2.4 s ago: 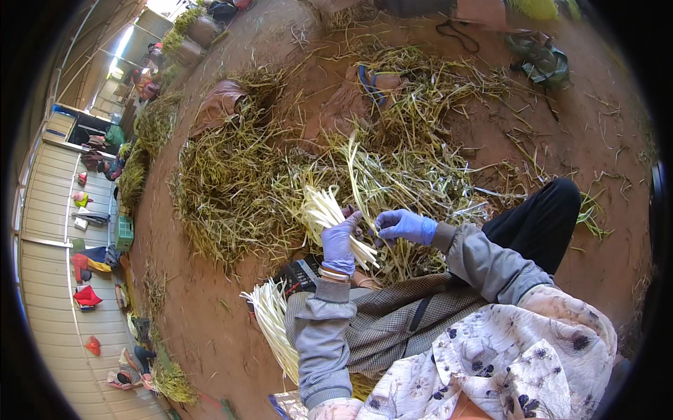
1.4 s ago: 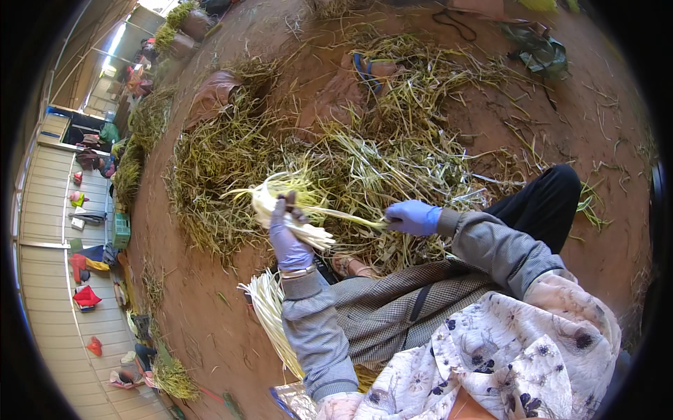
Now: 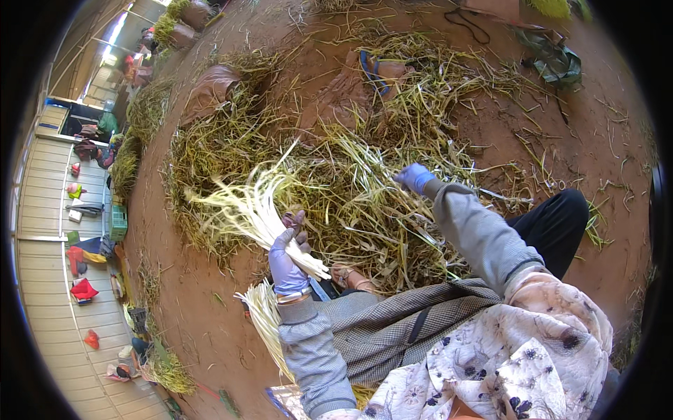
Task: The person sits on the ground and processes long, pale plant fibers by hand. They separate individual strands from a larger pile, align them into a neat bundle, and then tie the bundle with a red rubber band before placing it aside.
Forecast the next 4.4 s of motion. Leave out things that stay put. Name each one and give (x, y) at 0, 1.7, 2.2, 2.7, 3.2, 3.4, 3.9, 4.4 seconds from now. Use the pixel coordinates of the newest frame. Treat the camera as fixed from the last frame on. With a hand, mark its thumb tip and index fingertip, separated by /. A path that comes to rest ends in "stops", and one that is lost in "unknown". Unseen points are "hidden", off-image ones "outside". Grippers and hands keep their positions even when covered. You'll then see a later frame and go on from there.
bundle of pale yellow stalks: (265, 218) (308, 228) (274, 239) (275, 244) (347, 232) (367, 240) (264, 227) (265, 236)
single pale stalk: hidden (329, 224) (322, 240) (326, 248) hidden hidden hidden hidden
left hand: (288, 229)/(288, 217) (324, 219)/(332, 215) (259, 230)/(267, 221) (281, 229)/(285, 223) (372, 243)/(374, 239) (388, 276)/(385, 264) (280, 243)/(285, 225) (269, 246)/(270, 234)
right hand: (394, 180)/(400, 182) (341, 230)/(338, 225) (393, 245)/(392, 243) (423, 200)/(424, 190) (390, 158)/(381, 163) (422, 102)/(410, 101) (374, 183)/(368, 176) (400, 210)/(397, 213)

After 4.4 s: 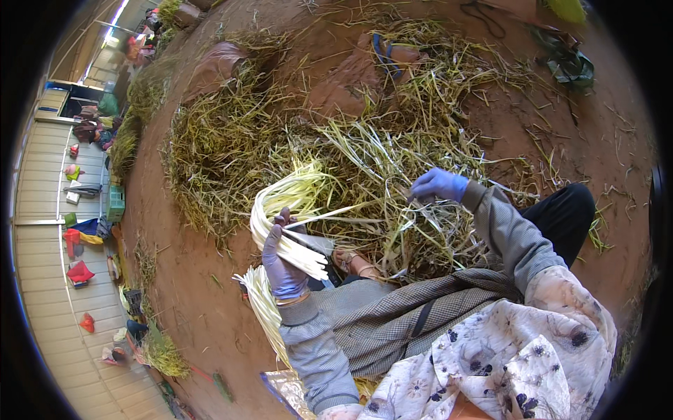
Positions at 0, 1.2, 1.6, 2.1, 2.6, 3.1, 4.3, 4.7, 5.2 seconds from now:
bundle of pale yellow stalks: (271, 215) (256, 210) (296, 201) (316, 204) (338, 207) (285, 215) (324, 212) (264, 207) (317, 220)
single pale stalk: hidden hidden hidden (352, 161) (334, 182) (354, 208) (314, 154) hidden hidden
left hand: (276, 226)/(276, 213) (275, 234)/(265, 223) (274, 212)/(289, 204) (329, 194)/(333, 191) (365, 211)/(366, 210) (295, 211)/(302, 207) (340, 212)/(344, 211) (275, 224)/(268, 213) (296, 202)/(308, 199)
right hand: (412, 194)/(408, 198) (489, 134)/(487, 127) (392, 171)/(398, 171) (384, 209)/(384, 203) (374, 213)/(366, 221) (402, 192)/(409, 189) (322, 177)/(322, 183) (399, 204)/(396, 200) (410, 187)/(403, 187)

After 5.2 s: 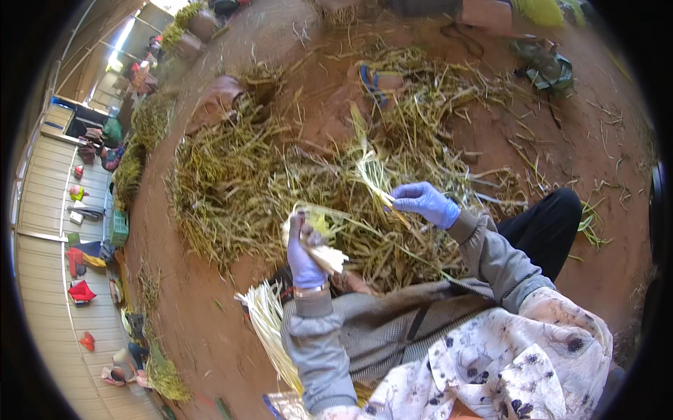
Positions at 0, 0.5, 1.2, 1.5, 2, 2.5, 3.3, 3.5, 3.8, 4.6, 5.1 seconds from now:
bundle of pale yellow stalks: (309, 235) (313, 234) (330, 227) (334, 224) (330, 227) (304, 234) (326, 226) (318, 222) (349, 214) (333, 219) (320, 218)
single pale stalk: (376, 187) (387, 207) (359, 224) (363, 219) (359, 222) (339, 233) (337, 218) (356, 216) (422, 172) (359, 231) (358, 236)
left hand: (290, 219)/(301, 217) (319, 218)/(326, 219) (359, 227)/(353, 223) (364, 229)/(360, 222) (348, 225)/(346, 221) (303, 228)/(310, 227) (307, 208)/(317, 207) (307, 199)/(314, 198) (372, 217)/(376, 220) (341, 214)/(347, 213) (324, 211)/(329, 211)
right hand: (392, 202)/(387, 203) (392, 222)/(382, 214) (372, 237)/(362, 224) (360, 214)/(357, 212) (360, 232)/(361, 229) (380, 235)/(383, 231) (362, 227)/(349, 213) (405, 226)/(396, 229) (436, 200)/(427, 203) (397, 245)/(384, 225) (402, 253)/(386, 233)

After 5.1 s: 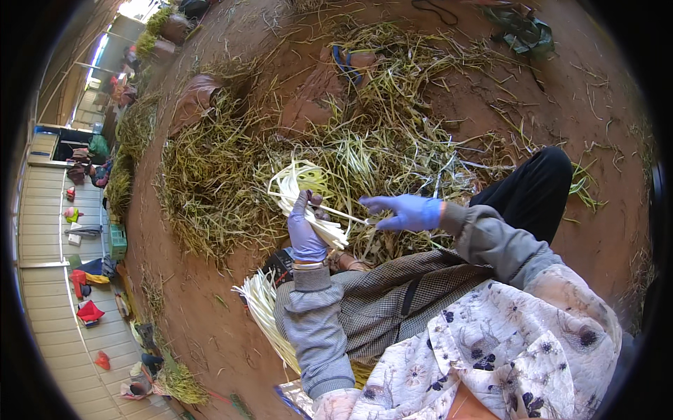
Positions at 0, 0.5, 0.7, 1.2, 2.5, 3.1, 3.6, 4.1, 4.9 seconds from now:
bundle of pale yellow stalks: (299, 199) (265, 209) (262, 208) (245, 229) (294, 208) (243, 239) (280, 207) (334, 204) (346, 205)
single pale stalk: hidden (346, 235) (344, 235) (310, 124) (306, 189) (322, 199) (323, 223) (363, 160) (368, 168)
left hand: (301, 191)/(307, 191) (268, 201)/(276, 200) (264, 201)/(271, 198) (212, 228)/(220, 218) (315, 201)/(315, 200) (215, 235)/(222, 229) (293, 206)/(291, 197) (353, 216)/(356, 209) (369, 223)/(373, 220)
right hand: (386, 226)/(368, 208) (369, 243)/(365, 232) (324, 263)/(324, 252) (346, 176)/(339, 141) (325, 212)/(327, 210) (434, 162)/(433, 161) (337, 183)/(337, 180) (365, 126)/(357, 120) (364, 124)/(353, 128)

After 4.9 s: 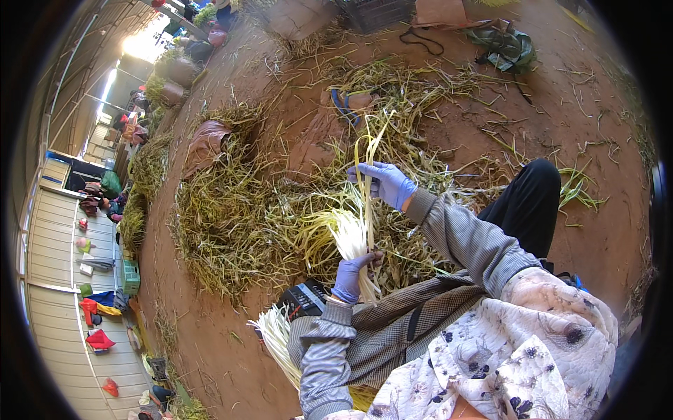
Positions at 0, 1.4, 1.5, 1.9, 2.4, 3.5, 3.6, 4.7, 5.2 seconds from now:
bundle of pale yellow stalks: (351, 239) (357, 239) (357, 240) (358, 240) (364, 255) (263, 284) (261, 286) (261, 292) (268, 261)
clump of dry leaf scraps: (397, 229) (397, 229) (397, 229) (397, 229) (397, 229) (363, 227) (361, 225) (188, 230) hidden
single pale stalk: (368, 205) (378, 189) (381, 184) (387, 179) (408, 175) hidden hidden hidden hidden
left hand: (373, 254)/(377, 252) (383, 257)/(384, 256) (383, 258)/(384, 256) (384, 259)/(385, 256) (374, 293)/(373, 290) (231, 298)/(242, 307) (231, 299)/(241, 308) (246, 281)/(254, 274) (265, 251)/(262, 242)
right hand: (361, 165)/(352, 170) (372, 132)/(366, 131) (371, 134)/(367, 131) (388, 108)/(384, 112) (432, 59)/(419, 55) (401, 234)/(398, 233) (400, 221)/(396, 219) (190, 210)/(181, 193) (334, 217)/(322, 205)

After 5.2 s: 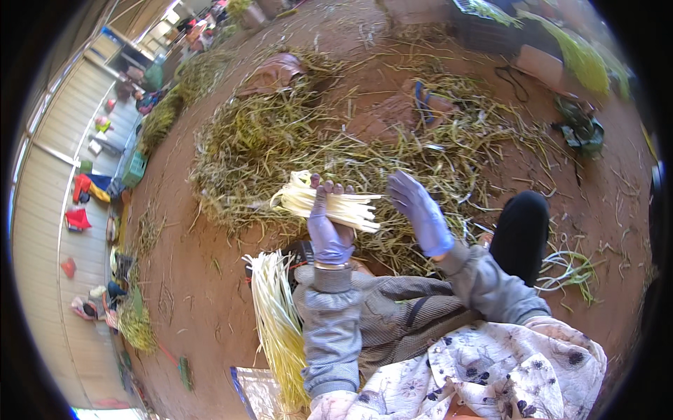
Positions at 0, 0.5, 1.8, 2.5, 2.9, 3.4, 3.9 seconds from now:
bundle of pale yellow stalks: (320, 202) (389, 253) (204, 173) (307, 193) (338, 246) (356, 257) (349, 268)
thin withered leaf strip: hidden hidden hidden hidden hidden (370, 220) (493, 78)
left hand: (323, 190)/(321, 180) (403, 275)/(412, 271) unknown
right hand: (411, 188)/(395, 174) (419, 264)/(403, 226) (425, 204)/(421, 195) (383, 218)/(381, 203) (381, 255)/(376, 249) (391, 193)/(385, 201) (567, 103)/(555, 96)

